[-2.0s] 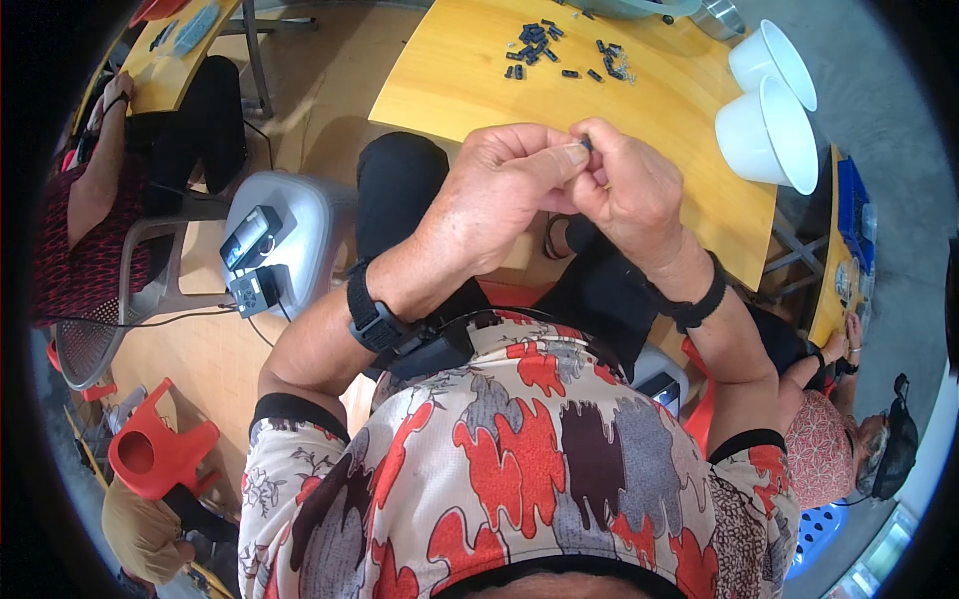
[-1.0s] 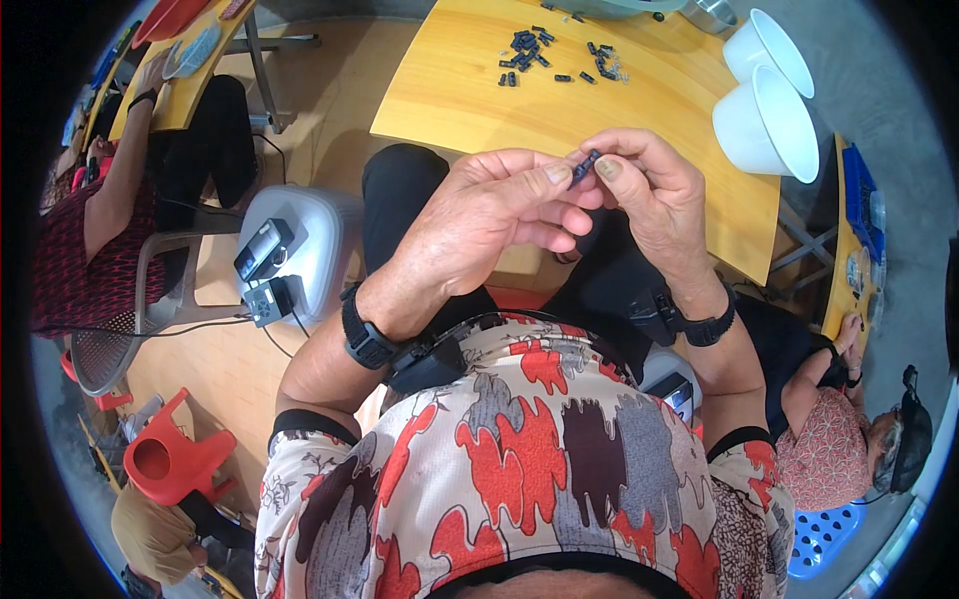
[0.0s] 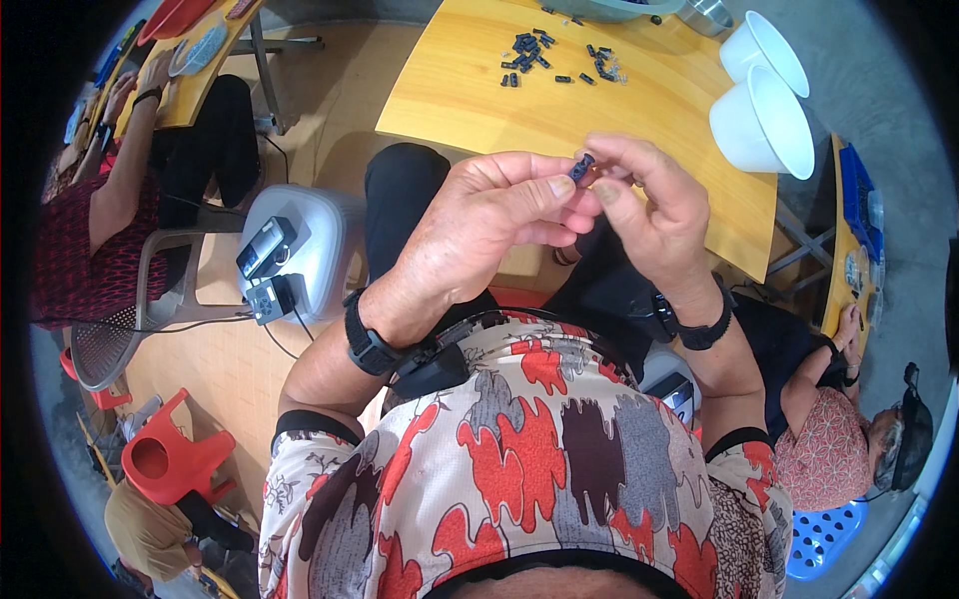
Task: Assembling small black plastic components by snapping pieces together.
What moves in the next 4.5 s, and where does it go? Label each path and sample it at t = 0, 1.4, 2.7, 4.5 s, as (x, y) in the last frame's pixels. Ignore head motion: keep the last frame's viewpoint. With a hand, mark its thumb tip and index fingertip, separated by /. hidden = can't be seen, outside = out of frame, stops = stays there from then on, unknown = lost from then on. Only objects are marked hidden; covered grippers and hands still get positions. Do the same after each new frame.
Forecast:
small black plastic housing: (581, 168) (578, 167) (559, 114) (576, 137)
left hand: (560, 182)/(583, 180) (560, 173)/(579, 180) (548, 120)/(556, 116) (551, 141)/(559, 137)
right hand: (597, 185)/(594, 146) (581, 177)/(577, 155) (608, 138)/(605, 130) (578, 152)/(576, 134)

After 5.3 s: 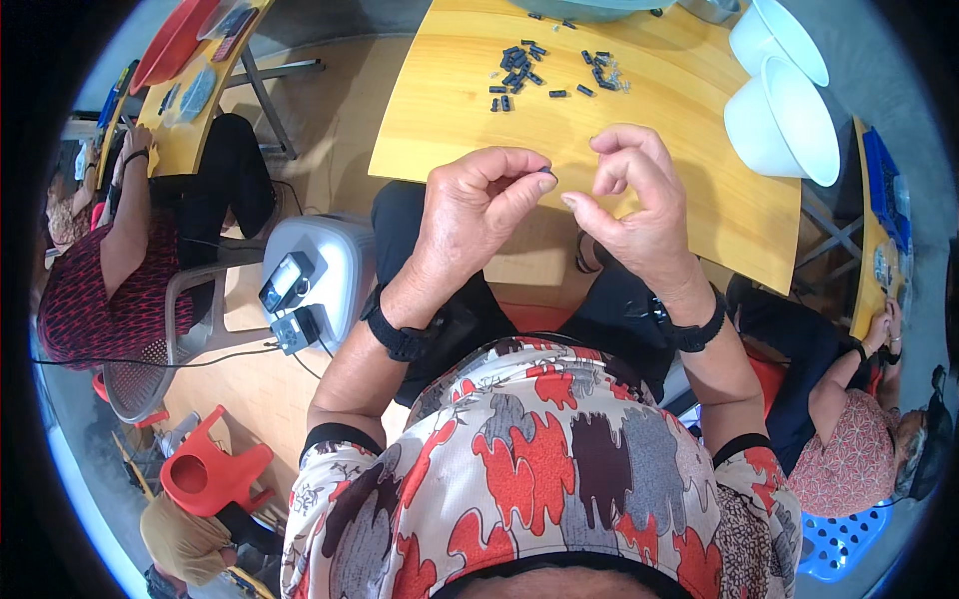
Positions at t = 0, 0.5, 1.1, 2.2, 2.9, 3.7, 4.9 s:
small black plastic housing: (547, 171) (552, 167) (560, 192) (562, 197) (615, 128) hidden hidden
small black plastic insert: (598, 141) (598, 141) (598, 141) (598, 141) (598, 141) (645, 93) (648, 74)
left hand: (544, 184)/(541, 170) (539, 178)/(546, 163) (545, 199)/(546, 192) (545, 193)/(567, 209) (538, 191)/(550, 188) (534, 189)/(547, 186) unknown
right hand: (576, 196)/(601, 182) (564, 196)/(568, 174) (564, 203)/(570, 193) (568, 208)/(571, 195) (620, 139)/(624, 133) (645, 108)/(648, 102) (656, 92)/(656, 86)

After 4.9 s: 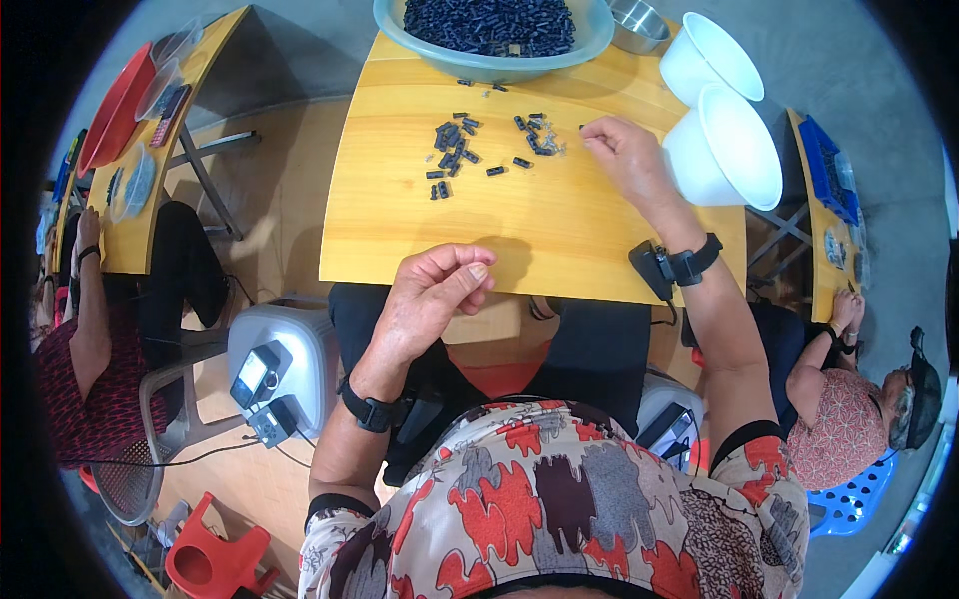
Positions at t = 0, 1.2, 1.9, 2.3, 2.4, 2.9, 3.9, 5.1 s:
small black plastic housing: (496, 171) (496, 171) (506, 238) (516, 259) (520, 260) (528, 236) hidden hidden
right hand: (592, 144)/(591, 137) (520, 175)/(523, 168) (515, 238)/(516, 229) (539, 259)/(541, 231) (545, 252)/(547, 222) (542, 235)/(533, 208) (541, 246)/(540, 215) (539, 252)/(533, 237)

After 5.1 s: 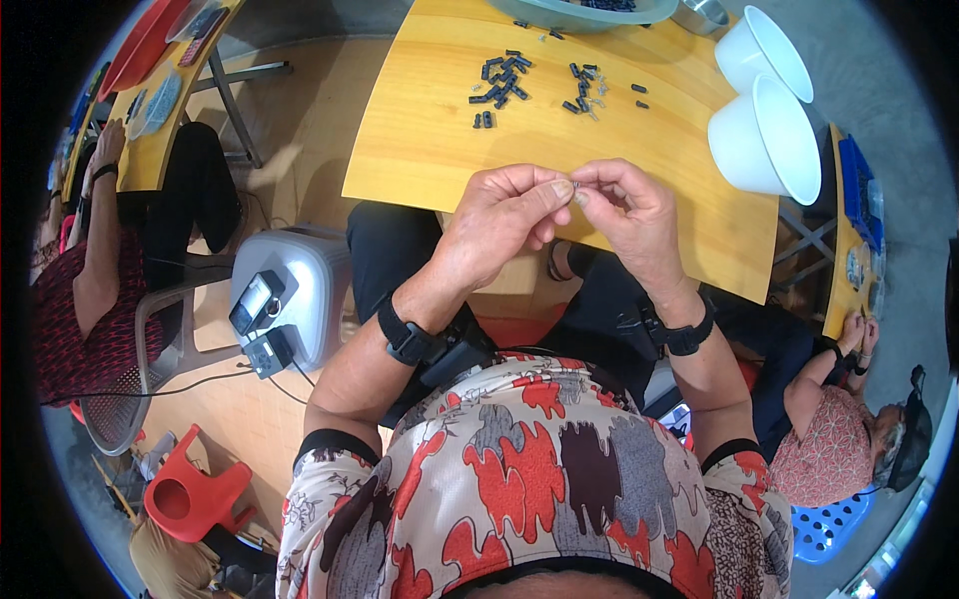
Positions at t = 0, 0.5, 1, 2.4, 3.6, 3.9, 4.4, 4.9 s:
small black plastic housing: hidden (574, 217) (569, 230) (572, 261) (582, 265) (584, 266) (570, 262) (573, 270)
tiny metal spring: (575, 186) (588, 202) (606, 213) (599, 257) (596, 262) (595, 263) (601, 267) (589, 278)
left hand: (561, 187)/(569, 201) (560, 209)/(578, 215) (554, 235)/(575, 219) (555, 264)/(579, 256) (563, 270)/(572, 275) (568, 270)/(581, 276) (556, 272)/(577, 255) (558, 287)/(572, 263)
right hand: (581, 196)/(576, 179) (596, 213)/(590, 200) (611, 228)/(605, 210) (608, 261)/(605, 245) (587, 277)/(586, 268) (600, 273)/(592, 258) (614, 274)/(605, 262) (596, 287)/(594, 275)

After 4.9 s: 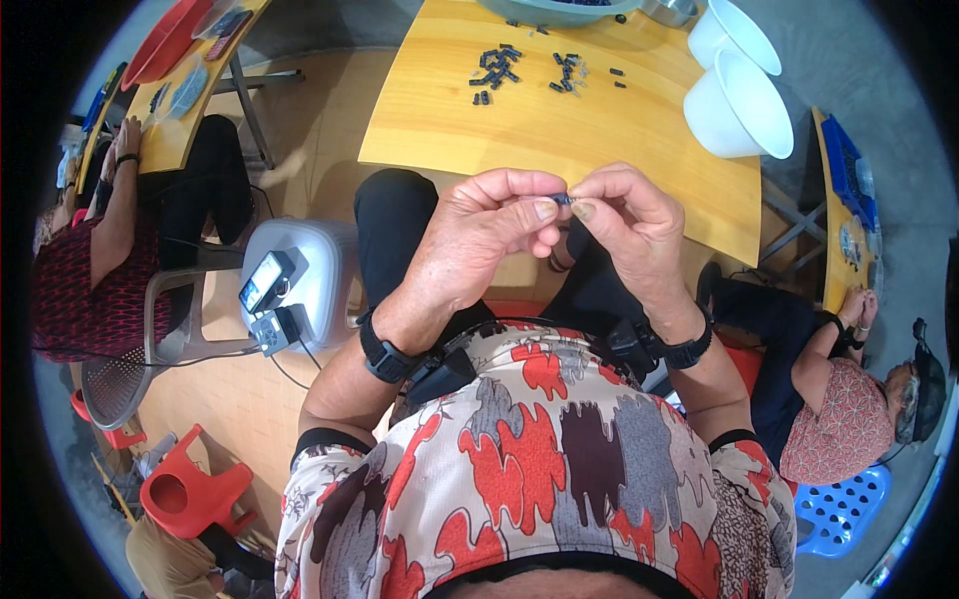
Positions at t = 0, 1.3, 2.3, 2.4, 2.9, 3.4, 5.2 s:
small black plastic housing: (559, 199) (545, 188) (559, 209) (561, 212) (576, 213) hidden (579, 198)
tiny metal spring: (572, 199) (563, 200) (566, 208) (567, 209) (587, 194) hidden (592, 199)
left hand: (545, 207)/(557, 190) (539, 199)/(544, 166) (549, 226)/(547, 183) (552, 227)/(551, 186) (562, 227)/(560, 193) (557, 223)/(561, 190) (559, 206)/(572, 192)
right hand: (579, 208)/(576, 196) (575, 201)/(565, 195) (571, 213)/(565, 203) (574, 213)/(568, 203) (595, 195)/(584, 188) (574, 216)/(572, 210) (595, 208)/(593, 194)

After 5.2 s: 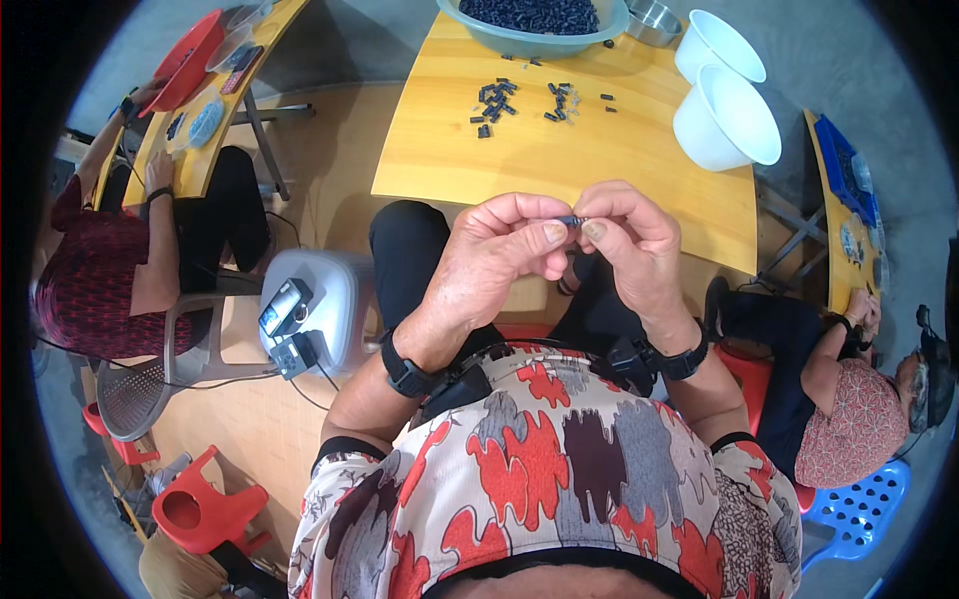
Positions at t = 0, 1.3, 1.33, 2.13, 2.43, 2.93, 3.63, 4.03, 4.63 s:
small black plastic housing: (569, 222) (569, 234) (569, 234) (564, 231) (552, 233) (528, 213) (514, 201) (520, 200) (511, 199)
small black plastic piece: (550, 117) (550, 117) (550, 117) (550, 117) (550, 117) (550, 117) (549, 121) (542, 133) (528, 137)
right hand: (585, 230)/(582, 218) (584, 239)/(581, 228) (583, 239)/(581, 227) (576, 239)/(578, 225) (567, 239)/(567, 229) (561, 194)/(562, 186) (558, 129)/(561, 127) (561, 141)/(561, 136) (529, 147)/(531, 139)

